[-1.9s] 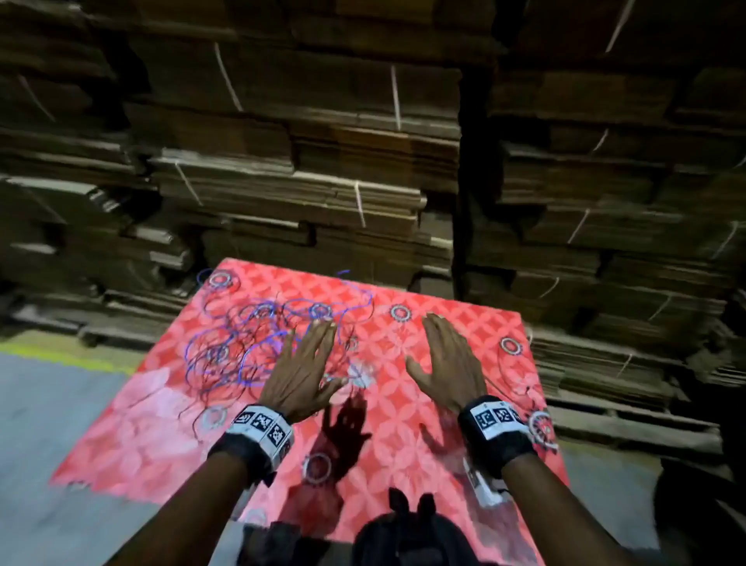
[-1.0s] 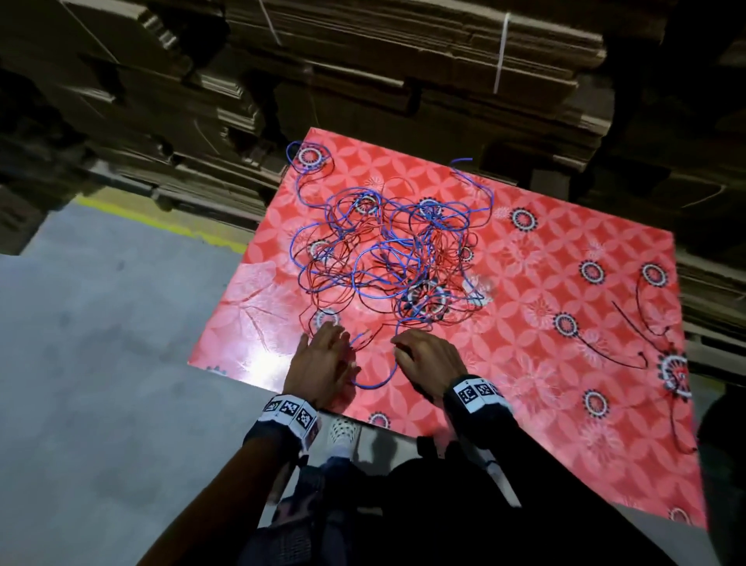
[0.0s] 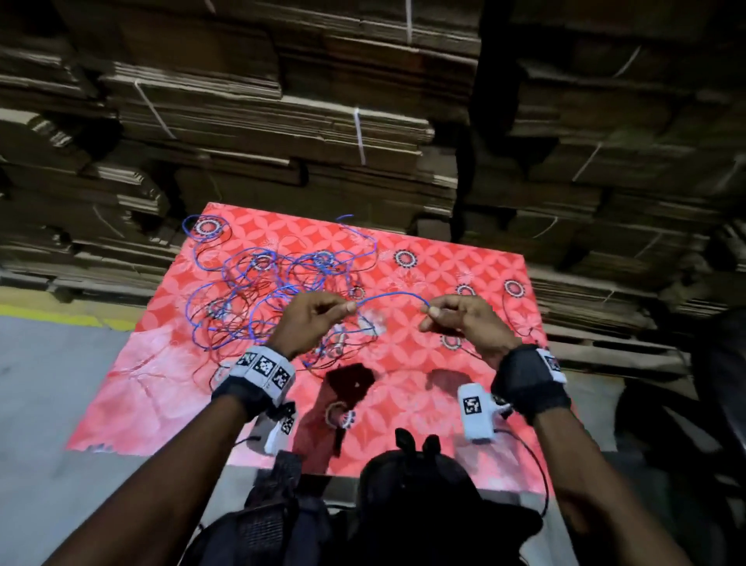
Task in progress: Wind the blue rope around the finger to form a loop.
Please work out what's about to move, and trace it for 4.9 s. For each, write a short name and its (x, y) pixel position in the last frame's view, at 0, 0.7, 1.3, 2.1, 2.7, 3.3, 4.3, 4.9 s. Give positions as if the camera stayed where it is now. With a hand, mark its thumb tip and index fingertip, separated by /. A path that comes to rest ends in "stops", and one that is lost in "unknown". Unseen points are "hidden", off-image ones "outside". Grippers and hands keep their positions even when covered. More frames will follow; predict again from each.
blue rope: (291, 286) (350, 270) (306, 261) (348, 263) (359, 265) (375, 224) (382, 103) (387, 204)
left hand: (356, 304)/(355, 316) (438, 268)/(430, 280) (368, 287)/(359, 302) (399, 235)/(393, 251) (393, 285)/(390, 317) (370, 226)/(362, 240) (306, 65)/(303, 84) (299, 276)/(294, 268)
right hand: (431, 311)/(423, 313) (479, 266)/(457, 279) (489, 218)/(457, 210) (432, 244)/(430, 273) (484, 197)/(474, 208) (399, 220)/(410, 234) (499, 153)/(487, 180) (574, 134)/(547, 165)

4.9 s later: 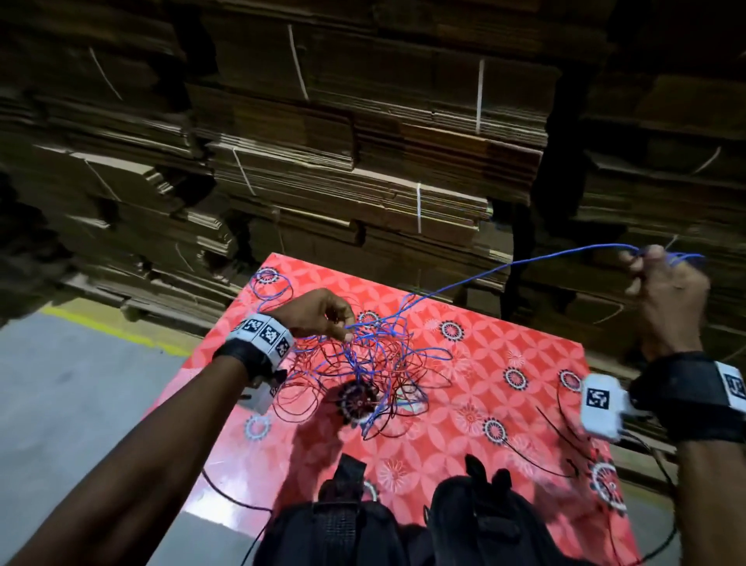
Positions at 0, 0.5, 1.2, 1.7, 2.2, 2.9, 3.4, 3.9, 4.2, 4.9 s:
blue rope: (449, 288) (464, 313) (512, 264) (545, 301) (526, 323) (518, 319) (552, 317) (528, 313) (515, 332) (522, 356)
left hand: (347, 342)/(345, 333) (322, 359)/(327, 364) (449, 277)/(452, 294) (496, 340)/(489, 360) (491, 313)/(470, 313) (501, 278)/(490, 287) (510, 362)/(514, 381) (499, 341)/(479, 348) (499, 321)/(478, 328) (473, 332)/(471, 345)
right hand: (660, 240)/(627, 269) (617, 250)/(601, 278) (603, 264)/(589, 291) (635, 261)/(626, 268) (532, 292)/(512, 317) (516, 323)/(506, 340) (607, 279)/(618, 282) (504, 318)/(502, 340) (491, 341)/(488, 371) (533, 323)/(527, 331)

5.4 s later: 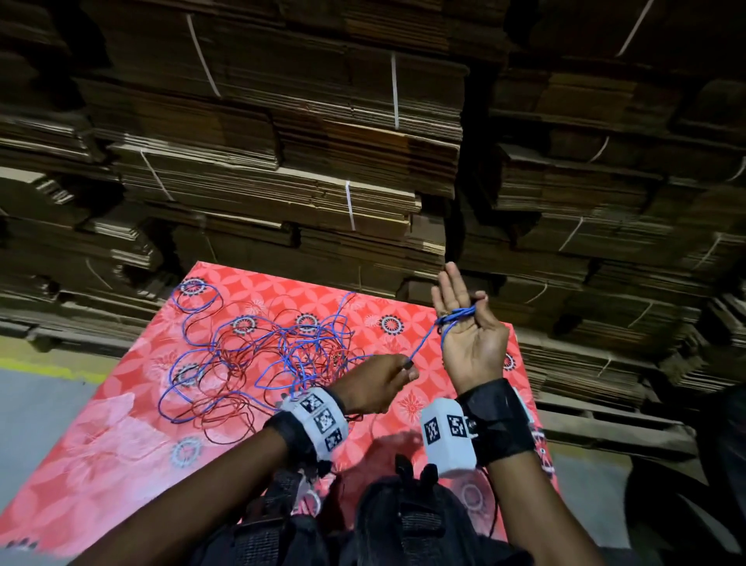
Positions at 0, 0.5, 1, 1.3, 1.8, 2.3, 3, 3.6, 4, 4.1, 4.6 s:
blue rope: (452, 317) (483, 299) (445, 329) (446, 307) (497, 287) (441, 300) (455, 198) (438, 162) (442, 226) (438, 239) (424, 143)
left hand: (413, 372)/(410, 380) (401, 377)/(379, 374) (381, 275)/(372, 282) (387, 275)/(381, 295) (413, 370)/(402, 383) (395, 299)/(384, 309) (342, 269)/(321, 291) (321, 155)/(313, 170) (320, 293)/(301, 305) (306, 305)/(294, 317) (288, 166)/(291, 183)
right hand: (474, 294)/(476, 296) (465, 296)/(442, 290) (430, 328)/(426, 377) (438, 312)/(436, 329) (534, 257)/(525, 263) (416, 307)/(425, 338) (486, 198)/(472, 216) (563, 168)/(551, 182) (614, 176)/(606, 184) (599, 188)/(593, 196) (506, 240)/(498, 251)

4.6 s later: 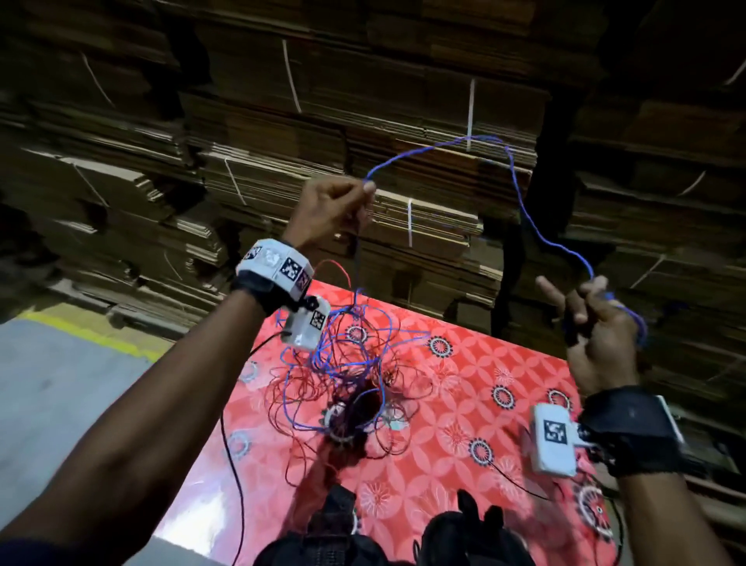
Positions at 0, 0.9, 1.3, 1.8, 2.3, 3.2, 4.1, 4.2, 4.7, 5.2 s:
blue rope: (513, 175) (511, 302) (533, 307) (498, 334) (520, 323) (491, 337) (546, 261) (559, 261) (538, 297) (539, 266)
left hand: (371, 189)/(373, 205) (458, 298)/(462, 317) (492, 375)/(489, 391) (448, 330)/(432, 325) (434, 318)/(432, 335) (458, 373)/(434, 371) (382, 345)/(381, 343) (387, 318)/(387, 317) (394, 160)/(394, 158) (366, 307)/(361, 303)
right hand: (591, 280)/(582, 292) (527, 290)/(516, 308) (561, 277)/(536, 276) (470, 338)/(475, 368) (540, 319)/(532, 333) (463, 339)/(453, 361) (528, 253)/(513, 270) (548, 253)/(533, 268) (533, 281)/(520, 308) (587, 276)/(573, 289)

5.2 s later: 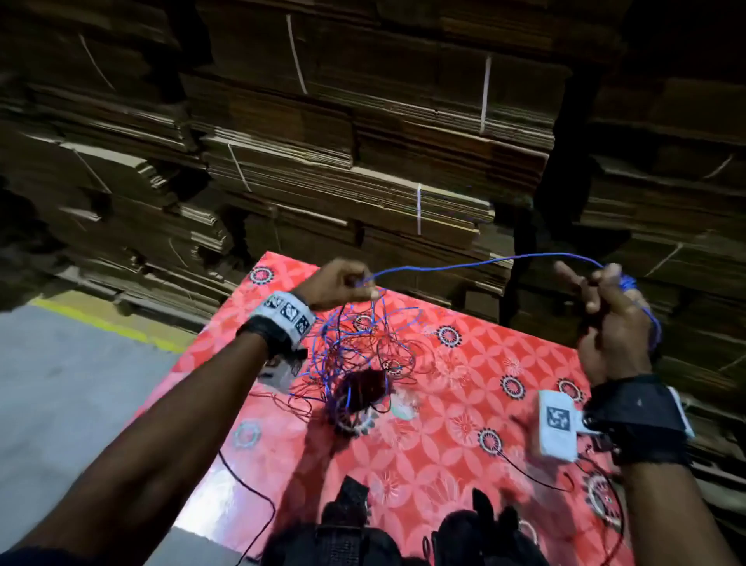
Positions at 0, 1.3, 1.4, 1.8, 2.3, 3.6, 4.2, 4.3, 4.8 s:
blue rope: (559, 256) (548, 306) (546, 309) (522, 305) (507, 310) (527, 310) (603, 293) (599, 292) (520, 331)
left hand: (375, 297)/(371, 293) (334, 213)/(327, 212) (317, 260)/(310, 250) (417, 321)/(418, 285) (463, 281)/(458, 301) (501, 262)/(488, 272) (492, 359)/(502, 345) (507, 369)/(506, 360) (473, 323)/(457, 307)
right hand: (611, 265)/(596, 279) (537, 291)/(526, 319) (532, 296)/(524, 326) (510, 292)/(499, 315) (515, 304)/(504, 323) (512, 312)/(510, 336) (655, 270)/(648, 275) (630, 267)/(602, 261) (492, 325)/(481, 361)

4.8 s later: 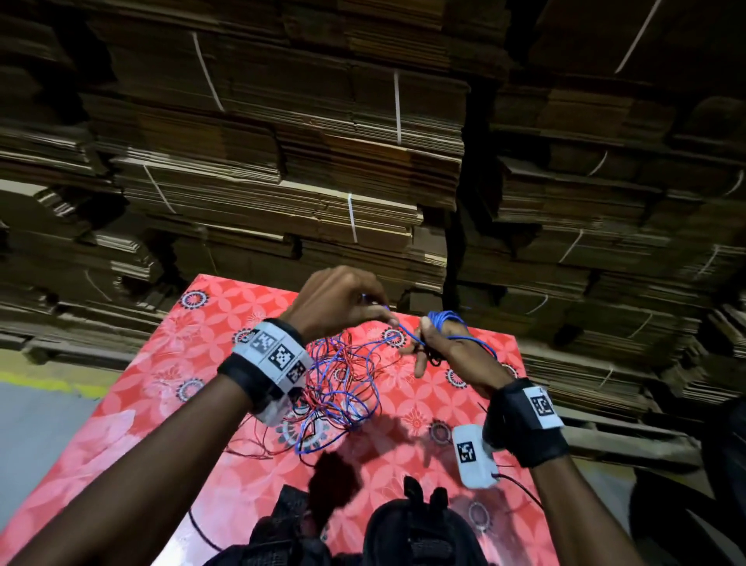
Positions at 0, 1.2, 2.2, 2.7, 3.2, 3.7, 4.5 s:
blue rope: (443, 321) (498, 280) (463, 308) (444, 323) (423, 377) (436, 372) (410, 373)
left hand: (399, 319)/(384, 306) (449, 386)/(428, 381) (394, 340)/(398, 332) (410, 390)/(407, 379) (372, 388)/(390, 383) (402, 363)/(418, 357) (411, 356)/(442, 366)
right hand: (419, 319)/(413, 355) (483, 264)/(446, 263) (499, 288)/(488, 296) (418, 326)/(414, 339) (401, 404)/(406, 402) (420, 385)/(434, 402) (416, 374)/(433, 395)

